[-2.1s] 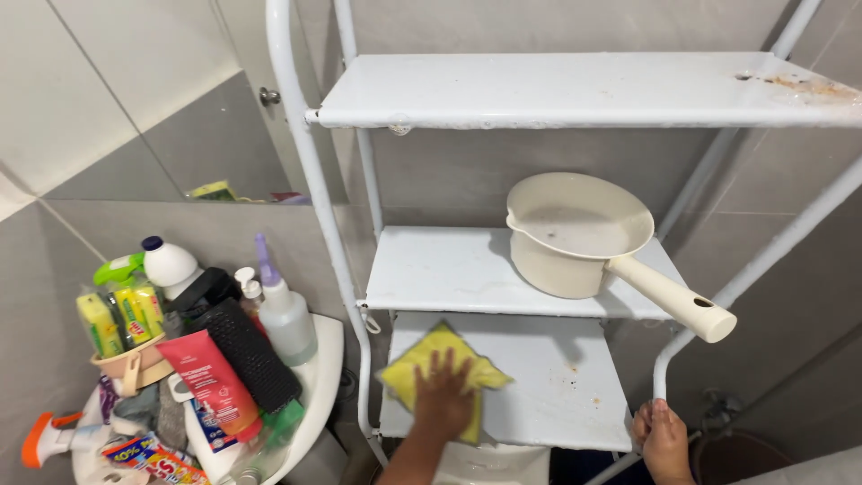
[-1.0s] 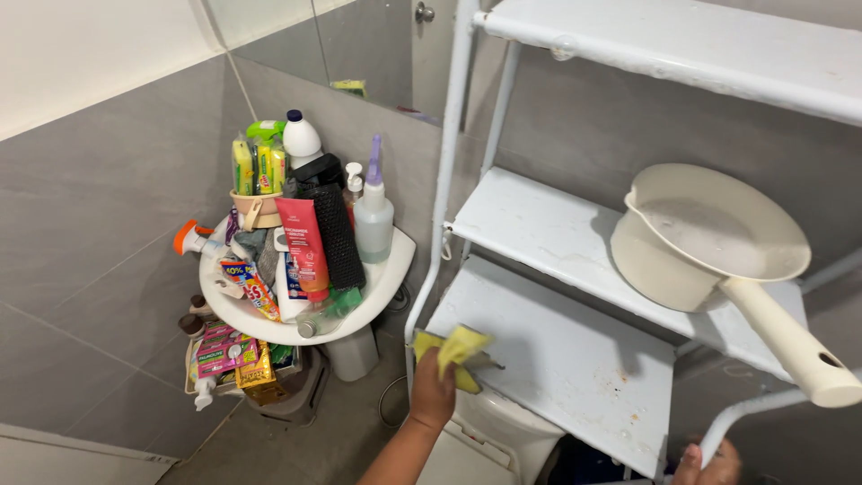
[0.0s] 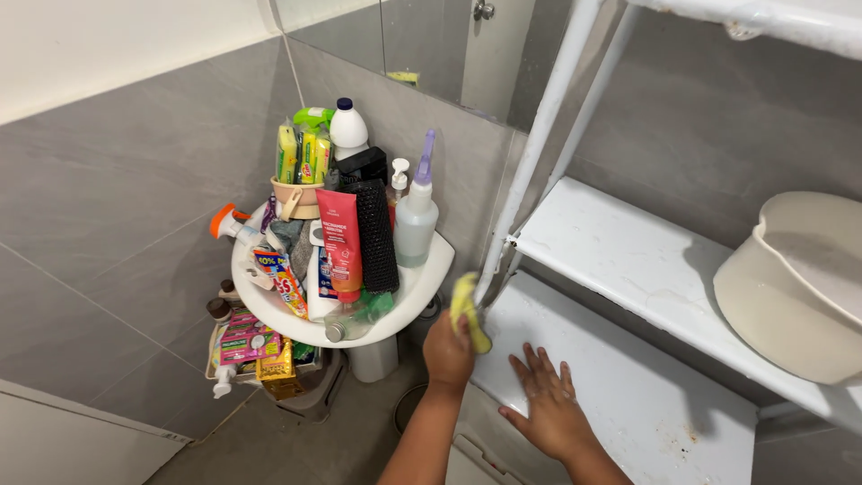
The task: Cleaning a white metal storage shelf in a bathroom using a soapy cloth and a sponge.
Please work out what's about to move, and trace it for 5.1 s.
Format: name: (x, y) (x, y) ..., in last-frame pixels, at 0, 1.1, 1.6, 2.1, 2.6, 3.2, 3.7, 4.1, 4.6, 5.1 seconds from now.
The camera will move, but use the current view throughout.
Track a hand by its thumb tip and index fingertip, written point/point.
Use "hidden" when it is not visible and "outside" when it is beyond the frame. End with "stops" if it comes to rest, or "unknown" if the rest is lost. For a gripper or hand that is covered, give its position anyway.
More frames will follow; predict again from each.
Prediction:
yellow and grey cleaning cloth: (467, 310) (425, 376) (503, 316) (474, 297) (547, 332) outside outside outside (811, 456) (829, 387)
left hand: (465, 315)/(463, 314) (416, 385)/(431, 379) (528, 319)/(520, 290) (516, 253)/(505, 246) (541, 312)/(545, 304) outside/(820, 468) outside outside (757, 388)/(759, 381) (805, 379)/(806, 379)
right hand: (501, 410)/(514, 355) (498, 407)/(510, 354) (505, 405)/(526, 366) (514, 404)/(527, 353) (549, 413)/(546, 405) outside outside outside (836, 473)/(811, 454) (801, 464)/(796, 454)

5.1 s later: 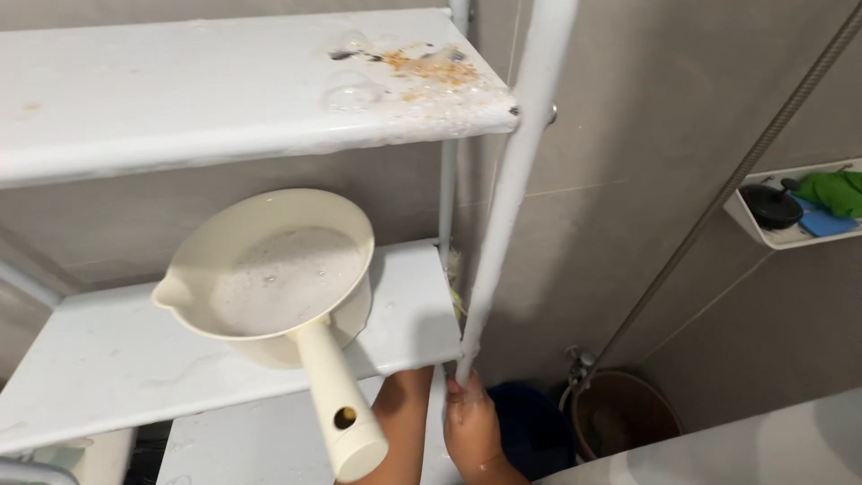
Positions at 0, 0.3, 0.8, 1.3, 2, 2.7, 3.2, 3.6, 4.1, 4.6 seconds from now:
yellow and grey cleaning cloth: (455, 290) (452, 275) (418, 339) (378, 413) (234, 441) (472, 216) (453, 210) (468, 219) (466, 146) (459, 130)
left hand: (433, 299)/(446, 291) (397, 344)/(416, 334) (426, 316)/(445, 308) (344, 404)/(377, 383) (95, 414)/(252, 332) (447, 163)/(447, 142) (421, 159)/(414, 137) (415, 142)/(422, 130) (410, 186)/(424, 181) (384, 269)/(402, 270)
right hand: (453, 382)/(456, 368) (451, 386)/(454, 371) (453, 387)/(457, 377) (461, 391)/(464, 380) (457, 399)/(464, 394) (506, 288)/(478, 305) (493, 291)/(470, 311) (488, 290)/(468, 312) (483, 300)/(464, 316) (481, 299)/(460, 317)

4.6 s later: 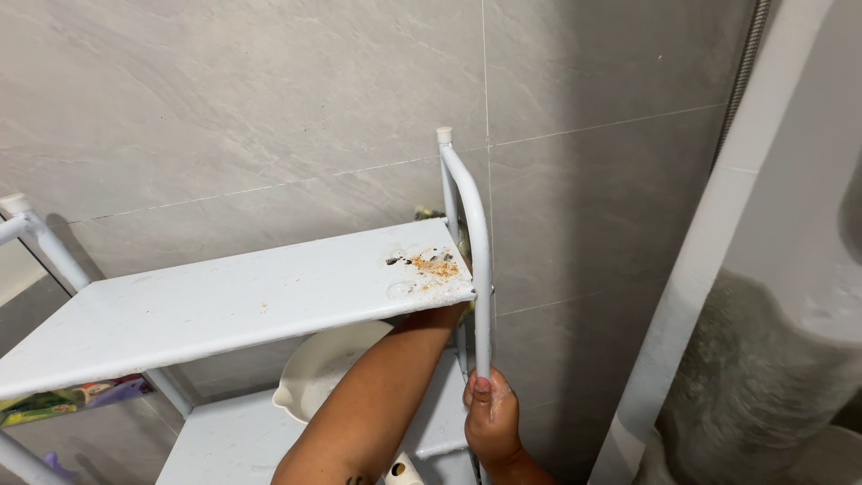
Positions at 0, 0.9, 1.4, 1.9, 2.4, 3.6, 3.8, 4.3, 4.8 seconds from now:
yellow and grey cleaning cloth: (458, 256) (458, 382) (86, 455) (342, 307) (399, 317) (397, 295) (307, 349) (170, 324) (406, 289)
left hand: (412, 358)/(425, 358) (446, 365)/(462, 377) outside/(102, 360) (400, 286)/(418, 287) (477, 331)/(454, 286) (454, 299)/(459, 268) (346, 356)/(355, 308) (214, 304)/(214, 286) (443, 303)/(457, 267)
right hand: (481, 376)/(469, 392) (487, 390)/(477, 391) (481, 323)/(515, 283) (491, 291)/(493, 278) (473, 299)/(477, 289) (489, 293)/(484, 285) (486, 295)/(481, 291) (483, 293)/(481, 288) (489, 300)/(482, 294)

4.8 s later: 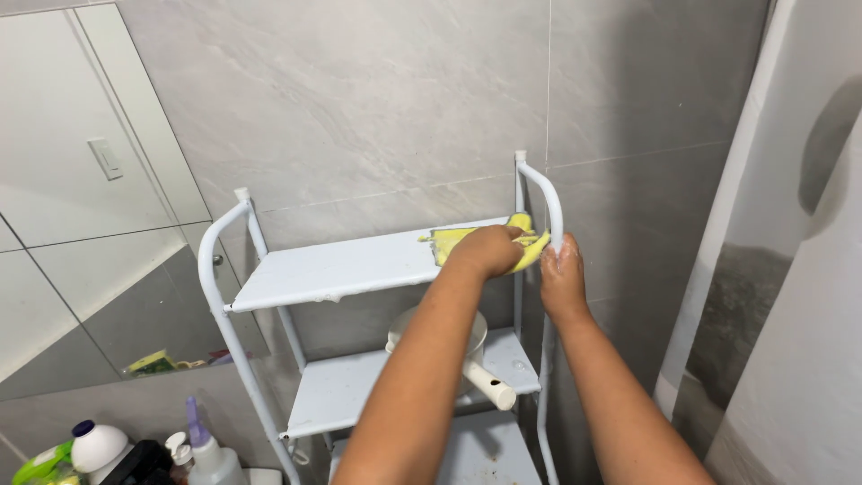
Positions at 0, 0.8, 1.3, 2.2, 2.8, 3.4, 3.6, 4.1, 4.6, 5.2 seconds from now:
yellow and grey cleaning cloth: (488, 244) (357, 277) (292, 291) (367, 390) (339, 475) outside (357, 452) (434, 469) (439, 440) (432, 431)
left hand: (515, 250)/(522, 232) (402, 285)/(400, 266) (321, 290)/(318, 273) (400, 389)/(394, 375) (310, 455)/(325, 451) (374, 482)/(367, 458) (391, 441)/(381, 421) (456, 479)/(463, 460) (470, 447)/(472, 443) (468, 432)/(469, 430)
right hand: (547, 246)/(542, 244) (544, 239)/(543, 240) (550, 237)/(552, 235) (541, 232)/(541, 231) (565, 315)/(571, 304) outside outside outside outside outside

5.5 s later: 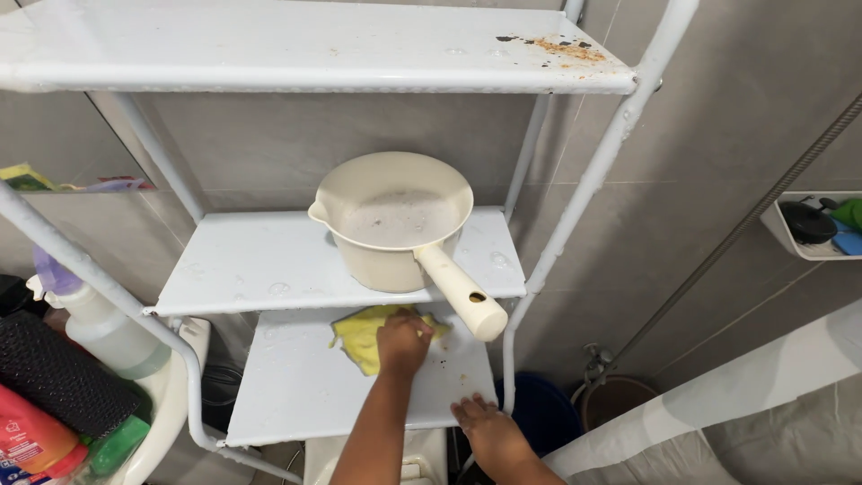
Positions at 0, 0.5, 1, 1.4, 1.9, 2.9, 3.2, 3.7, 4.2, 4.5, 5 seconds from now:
yellow and grey cleaning cloth: (384, 335) (415, 361) (408, 371) (340, 381) (364, 383) (418, 391) (317, 400) (240, 437) (227, 460) (287, 425) (401, 349)
left hand: (436, 340)/(434, 339) (444, 359)/(443, 364) (448, 391)/(444, 391) (391, 382)/(384, 368) (398, 373)/(408, 359) (437, 399)/(451, 379) (337, 405)/(348, 385) (183, 438)/(202, 424) outside/(144, 456) (207, 470)/(236, 452) (297, 475)/(311, 461)
right hand: (474, 427)/(457, 403) (475, 426)/(455, 406) (473, 430)/(456, 415) (470, 430)/(455, 408) (465, 429)/(451, 408) (471, 433)/(457, 412) (483, 416)/(468, 398) (484, 397)/(483, 385) outside/(220, 471) (246, 450)/(253, 432) (384, 361)/(368, 347)

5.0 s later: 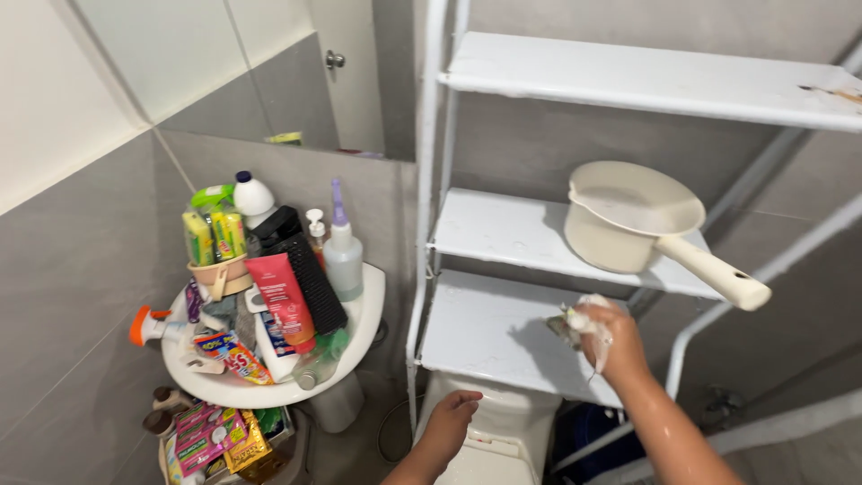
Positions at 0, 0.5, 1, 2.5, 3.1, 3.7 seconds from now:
yellow and grey cleaning cloth: (579, 325) (635, 334) (698, 345) (462, 479) outside (470, 478)
cream plastic water dipper: (632, 217) (632, 217) (639, 244) (452, 480) outside (465, 473)
left hand: (477, 403)/(483, 397) (694, 257)/(698, 280) (667, 299)/(660, 308) outside outside (411, 376)/(411, 370)
right hand: (580, 326)/(567, 312) (629, 335)/(621, 318) (695, 339)/(707, 317) outside outside (445, 368)/(441, 352)

